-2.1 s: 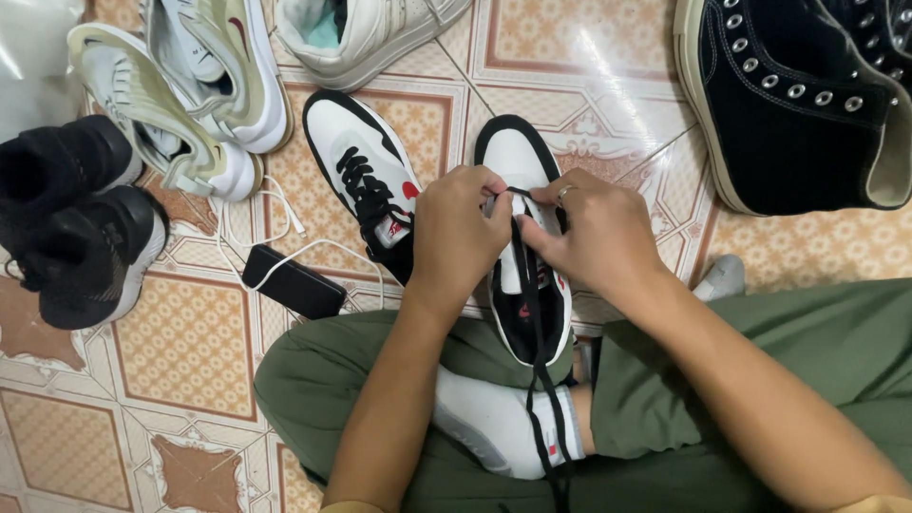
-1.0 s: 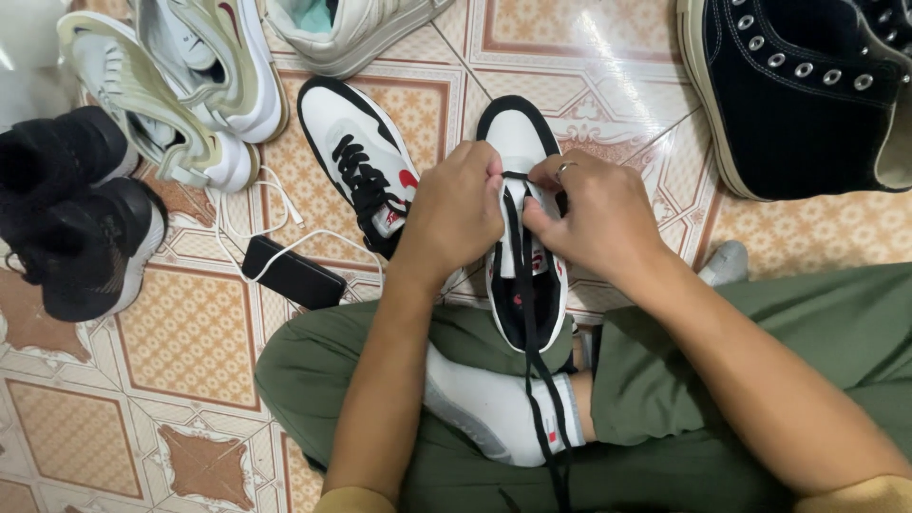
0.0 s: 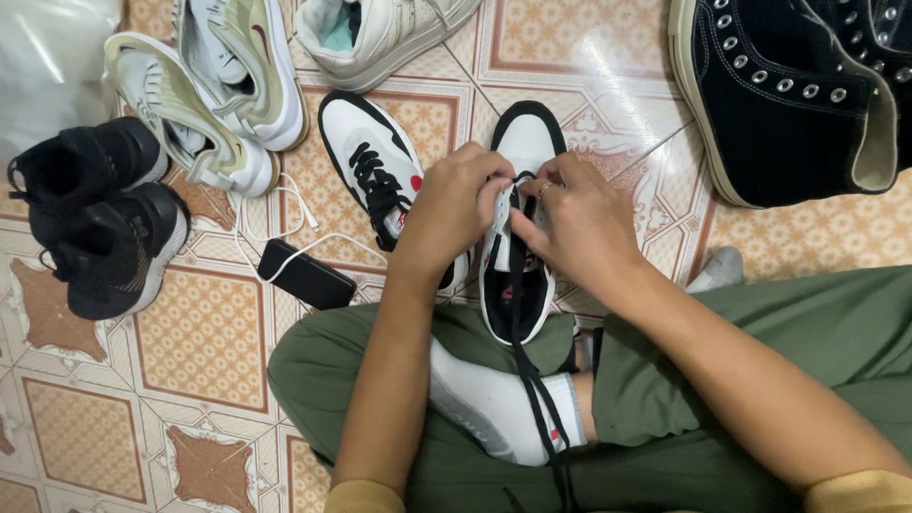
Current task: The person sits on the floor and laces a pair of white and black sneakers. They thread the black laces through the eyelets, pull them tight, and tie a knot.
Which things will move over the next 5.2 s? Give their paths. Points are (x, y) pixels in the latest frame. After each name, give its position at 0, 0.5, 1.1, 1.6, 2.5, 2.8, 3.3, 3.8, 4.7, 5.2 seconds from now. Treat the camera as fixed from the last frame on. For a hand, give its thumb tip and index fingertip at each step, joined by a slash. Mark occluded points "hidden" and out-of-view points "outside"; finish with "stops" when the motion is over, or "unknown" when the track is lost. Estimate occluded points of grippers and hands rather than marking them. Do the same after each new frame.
white and black sneaker: (519, 222) (521, 221) (521, 220) (519, 220) (510, 212) (510, 209) stops
left hand: (503, 180)/(511, 181) (510, 162)/(513, 164) (504, 179)/(517, 169) (511, 161)/(514, 158) (497, 162)/(495, 157) (492, 167)/(494, 148) (496, 157)/(502, 147) (469, 142)/(473, 146) (501, 161)/(505, 154) (505, 163)/(512, 156)
right hand: (515, 210)/(531, 193) (508, 216)/(528, 187) (535, 173)/(538, 167) (535, 170)/(536, 166) (516, 185)/(527, 179) (508, 187)/(528, 180) (507, 187)/(530, 182) (515, 188)/(530, 179) (527, 188)/(533, 181) (524, 181)/(528, 177)

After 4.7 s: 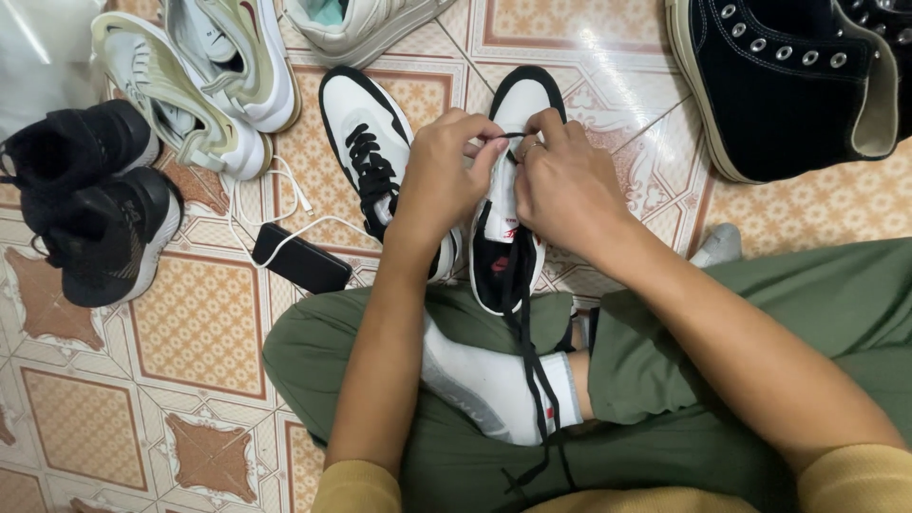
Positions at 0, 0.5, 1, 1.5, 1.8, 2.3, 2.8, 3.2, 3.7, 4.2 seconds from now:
white and black sneaker: (510, 191) (515, 190) (525, 189) (528, 189) (529, 190) (520, 208) (521, 233) (524, 248) (530, 332) (530, 332)
black shoelace: (519, 275) (517, 274) (520, 269) (524, 270) (523, 271) (525, 277) (535, 289) (542, 293) (525, 260) (513, 341)
left hand: (499, 143)/(503, 136) (503, 145)/(510, 138) (492, 129)/(495, 124) (490, 111)/(499, 112) (505, 157)/(499, 105) (491, 149)/(493, 122) (488, 138)/(493, 113) (494, 135)/(494, 112) (543, 287)/(485, 251) (514, 362)/(487, 308)
right hand: (525, 171)/(531, 165) (523, 164)/(527, 161) (514, 167)/(528, 163) (515, 167)/(527, 165) (520, 165)/(528, 167) (523, 175)/(525, 170) (526, 202)/(533, 195) (518, 225)/(528, 221) (536, 305)/(542, 267) (515, 457)/(514, 447)

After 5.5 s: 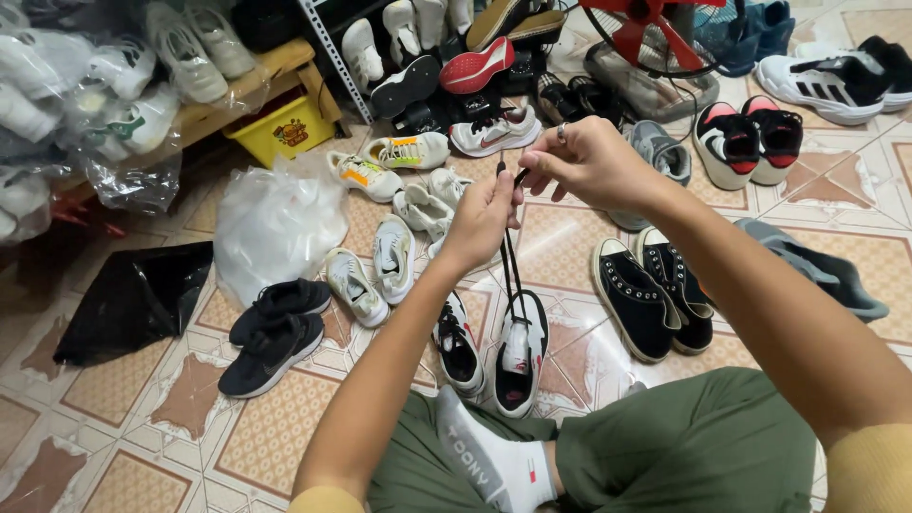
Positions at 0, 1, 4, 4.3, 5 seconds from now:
black shoelace: (509, 256) (513, 232) (495, 292) (494, 291) (535, 306)
left hand: (506, 170)/(523, 204) (497, 147)/(516, 169) (264, 230)/(268, 247) (281, 268)/(285, 268) (490, 343)/(488, 332)
right hand: (529, 160)/(529, 172) (504, 175)/(496, 188) unknown

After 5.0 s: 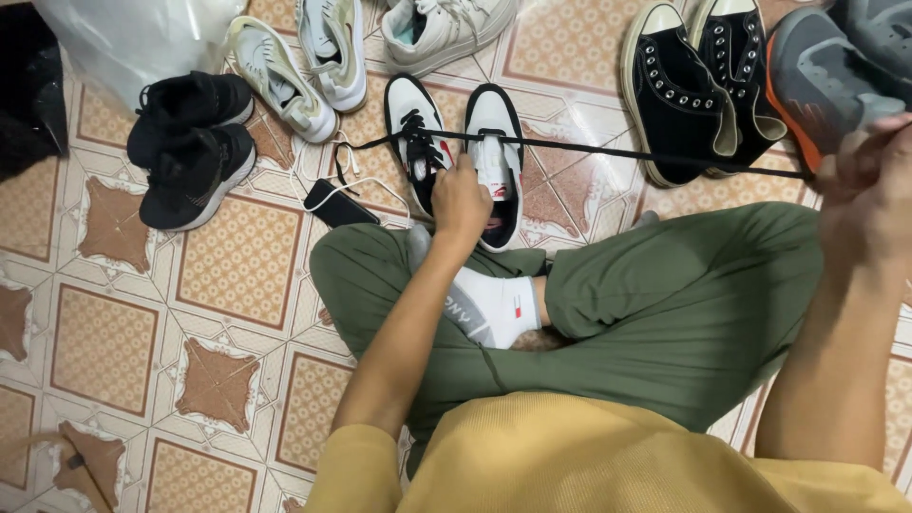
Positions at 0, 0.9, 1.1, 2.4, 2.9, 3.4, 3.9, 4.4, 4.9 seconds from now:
white and black sneaker: (494, 167) (520, 172) (524, 163) (522, 155) (522, 167) stops
black shoelace: (534, 143) (544, 149) (525, 130) (491, 116) (492, 121) (496, 121) (508, 119) stops
left hand: (471, 186)/(468, 171) (493, 160)/(494, 137) (502, 145)/(496, 136) (501, 187)/(502, 188) (510, 197)/(507, 195) (515, 191)/(493, 130) (504, 181)/(505, 130) (504, 172)/(513, 133) (508, 164)/(516, 135)
right hand: outside/(881, 124) (619, 159)/(627, 145) (547, 147)/(557, 136) (530, 127)/(541, 119) (521, 127)/(528, 121) (518, 125)/(522, 105) (526, 149)/(531, 145) (523, 145)/(528, 141) (531, 148)/(536, 150)

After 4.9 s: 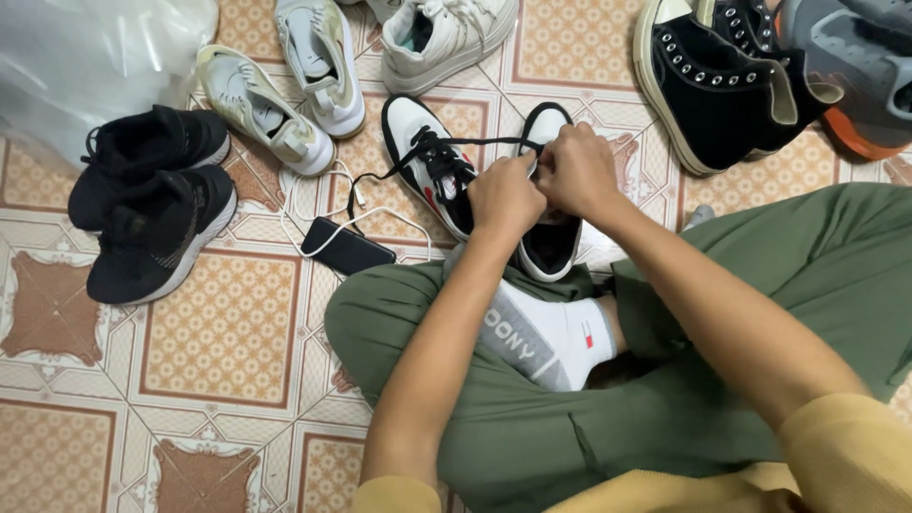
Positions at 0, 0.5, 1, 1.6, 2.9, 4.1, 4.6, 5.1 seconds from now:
white and black sneaker: (547, 191) (546, 185) (539, 173) (548, 176) (544, 189) (543, 191) (547, 191) (550, 202)
black shoelace: (522, 143) (531, 140) (516, 130) (516, 144) (572, 189) (598, 199) (614, 208) (654, 230)
left hand: (530, 186)/(530, 156) (517, 180)/(530, 152) (510, 177)/(519, 144) (500, 183)/(517, 149) (503, 178)/(525, 151) (505, 185)/(520, 155) (508, 180)/(526, 156) (568, 193)/(571, 188)
right hand: (544, 169)/(548, 171) (570, 181)/(581, 173) (532, 161)/(539, 159) (529, 176)/(529, 171) (678, 268)/(676, 264) (910, 367)/(885, 354) unknown

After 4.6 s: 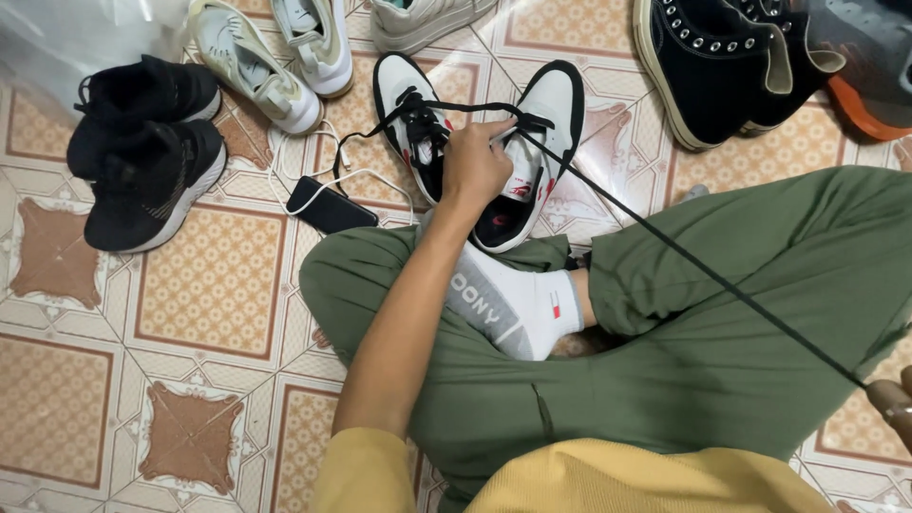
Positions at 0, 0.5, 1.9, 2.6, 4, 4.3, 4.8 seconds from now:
white and black sneaker: (532, 157) (525, 162) (524, 160) (572, 167) (534, 141) (531, 146) (527, 147)
black shoelace: (595, 174) (605, 178) (589, 94) (693, 126) (532, 116) stops
left hand: (495, 145)/(515, 122) (548, 156)/(551, 151) (515, 125)/(515, 106) (615, 82)/(626, 69) (531, 144)/(529, 141) (538, 140)/(536, 137) (535, 143)/(538, 137)

